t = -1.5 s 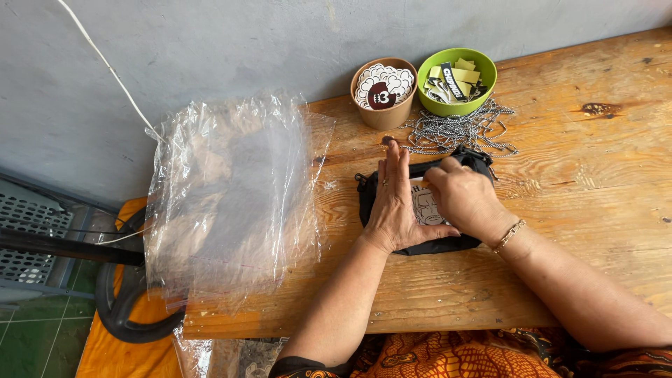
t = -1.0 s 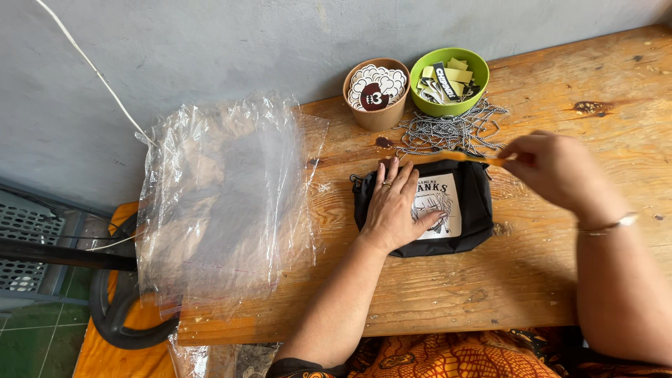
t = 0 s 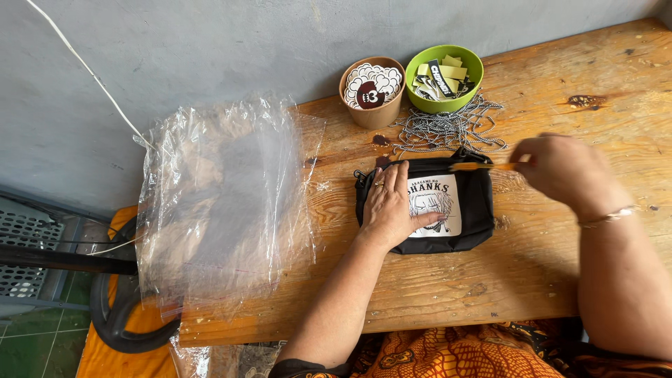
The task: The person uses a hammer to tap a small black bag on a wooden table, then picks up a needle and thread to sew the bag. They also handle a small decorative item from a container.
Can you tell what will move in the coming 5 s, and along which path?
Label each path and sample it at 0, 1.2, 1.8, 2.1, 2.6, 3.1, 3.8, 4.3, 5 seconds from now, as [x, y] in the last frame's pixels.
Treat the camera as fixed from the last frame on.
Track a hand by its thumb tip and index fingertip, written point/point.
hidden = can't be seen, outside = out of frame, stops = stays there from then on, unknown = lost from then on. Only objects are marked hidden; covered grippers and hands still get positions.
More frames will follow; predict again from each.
orange toothbrush: [500, 166] [495, 167] [502, 168] [435, 178] [487, 159] [409, 169] [458, 173] [468, 193] [474, 200]
left hand: [443, 218]/[404, 162] [448, 222]/[395, 146] [444, 220]/[397, 150] [444, 219]/[398, 151] [446, 216]/[417, 188] [447, 217]/[419, 181] [448, 218]/[410, 178] [452, 233]/[403, 164] [445, 211]/[409, 165]
right hand: [518, 163]/[511, 163] [512, 164]/[507, 159] [518, 163]/[512, 163] [437, 179]/[440, 179] [486, 159]/[478, 156] [414, 166]/[413, 164] [469, 171]/[465, 173] [484, 184]/[475, 187] [493, 191]/[484, 195]

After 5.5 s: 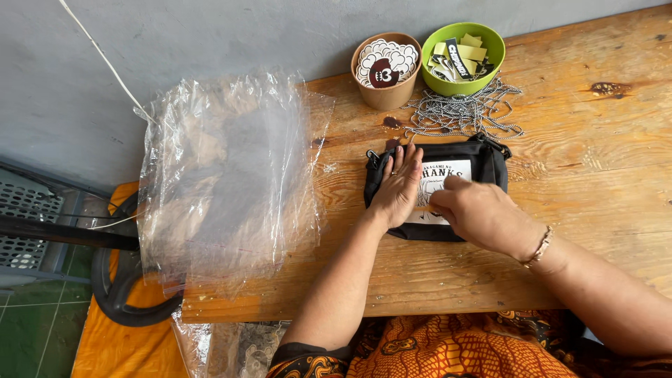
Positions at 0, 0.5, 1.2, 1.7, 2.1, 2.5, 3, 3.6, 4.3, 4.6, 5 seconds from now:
black pouch with white printed patch: [436, 191] [436, 191] [436, 191] [426, 194] [426, 196] [427, 203] [428, 206] [425, 205] [427, 212] [429, 206] [426, 200]
orange toothbrush: [446, 208] [545, 176] [561, 142] [532, 208] stops
left hand: [421, 164]/[419, 146] [456, 204]/[437, 153] [457, 217]/[438, 158] [426, 161]/[421, 145] [426, 164]/[418, 157] [430, 167]/[416, 158] [433, 167]/[426, 158] [426, 167]/[420, 158] [433, 176]/[423, 166] [430, 167]/[421, 161] [432, 156]/[422, 153]
right hand: [438, 207]/[437, 214] [561, 176]/[556, 171] [566, 152]/[576, 147] [490, 150]/[505, 150] [470, 151]/[480, 142] [466, 164]/[469, 139] [470, 174]/[464, 151] [461, 143]/[457, 135] [470, 123]/[454, 135] [458, 141]/[457, 142] [458, 154]/[458, 129]

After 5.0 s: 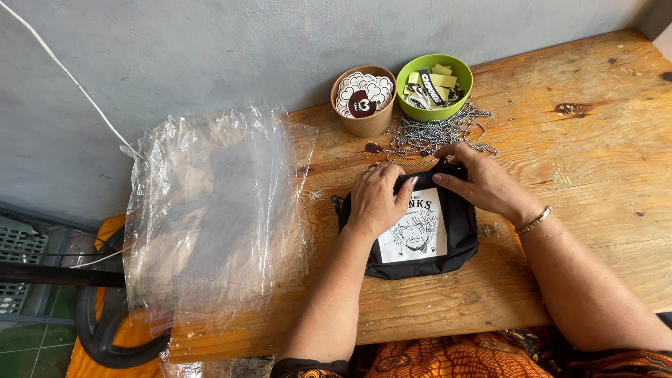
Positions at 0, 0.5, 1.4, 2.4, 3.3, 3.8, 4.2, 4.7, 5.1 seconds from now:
left hand: [413, 180]/[403, 177] [417, 178]/[407, 175] [413, 179]/[397, 173] [421, 178]/[419, 172] [414, 182]/[411, 174] [418, 183]/[413, 171] [419, 183]/[418, 171] [418, 182]/[413, 174] [419, 183]/[419, 172]
right hand: [437, 178]/[435, 153] [436, 179]/[438, 166] [436, 185]/[441, 166] [425, 196]/[428, 169] stops

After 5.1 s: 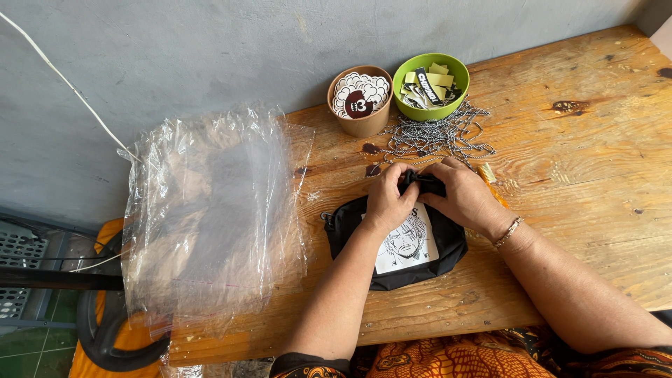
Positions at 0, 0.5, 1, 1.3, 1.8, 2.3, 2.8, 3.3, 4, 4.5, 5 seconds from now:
left hand: [416, 183]/[416, 172] [416, 183]/[417, 172] [414, 179]/[416, 172] [413, 182]/[415, 176] [415, 184]/[415, 175] [422, 183]/[416, 174] [421, 190]/[426, 188] [431, 190]/[429, 186] [426, 188]/[426, 187] [416, 192]/[425, 187] [420, 188]/[422, 189]
right hand: [422, 198]/[423, 173] [424, 198]/[424, 175] [424, 198]/[426, 177] [429, 199]/[431, 180] [423, 186]/[421, 172] [431, 186]/[429, 175] [433, 188]/[434, 183] [437, 195]/[437, 185] [436, 196]/[434, 182] [442, 194]/[440, 185] [445, 154]/[435, 150]

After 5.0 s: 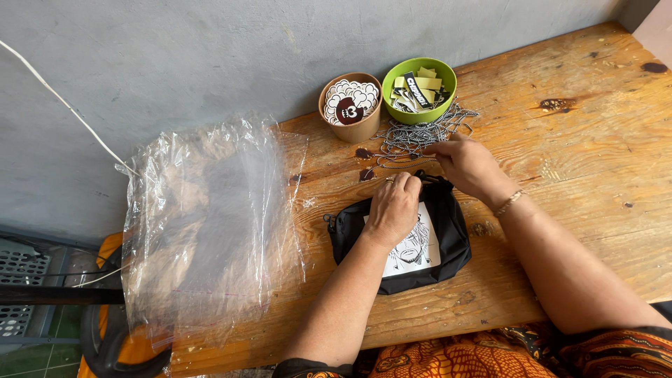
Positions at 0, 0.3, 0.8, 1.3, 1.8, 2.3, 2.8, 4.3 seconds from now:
black-and-white twisted string: [407, 166] [407, 166] [411, 166] [422, 166] [414, 176] [419, 176] [428, 176] [427, 167]
left hand: [413, 191]/[415, 192] [419, 189]/[417, 191] [421, 189]/[423, 187] [416, 176]/[415, 176] [408, 174]/[409, 175] [396, 168]/[394, 174] [387, 166]/[387, 175] [426, 193]/[422, 180]
right hand: [436, 157]/[427, 153] [435, 164]/[430, 161] [436, 162]/[438, 159] [429, 157]/[429, 154] [420, 181]/[422, 180] [448, 188]/[449, 184] [472, 186]/[483, 190] [455, 173]/[455, 169]

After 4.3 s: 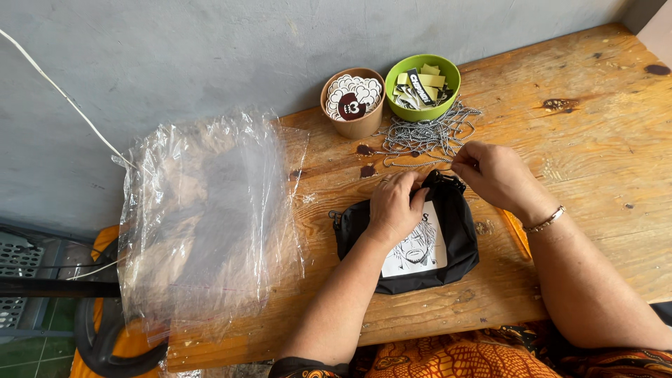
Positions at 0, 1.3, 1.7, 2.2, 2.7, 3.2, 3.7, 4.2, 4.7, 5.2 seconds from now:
left hand: [428, 190]/[424, 177] [427, 187]/[421, 174] [421, 187]/[419, 180] [424, 181]/[422, 181] [420, 188]/[422, 184] [419, 184]/[416, 186] [419, 178]/[425, 170] [414, 185]/[415, 181] [419, 188]/[417, 182] [428, 188]/[422, 183]
right hand: [457, 170]/[458, 166] [434, 190]/[438, 182] [434, 193]/[437, 186] [431, 193]/[433, 186] [434, 198]/[431, 189] [429, 193]/[427, 186] [433, 185]/[432, 179] [434, 192]/[433, 184] stops

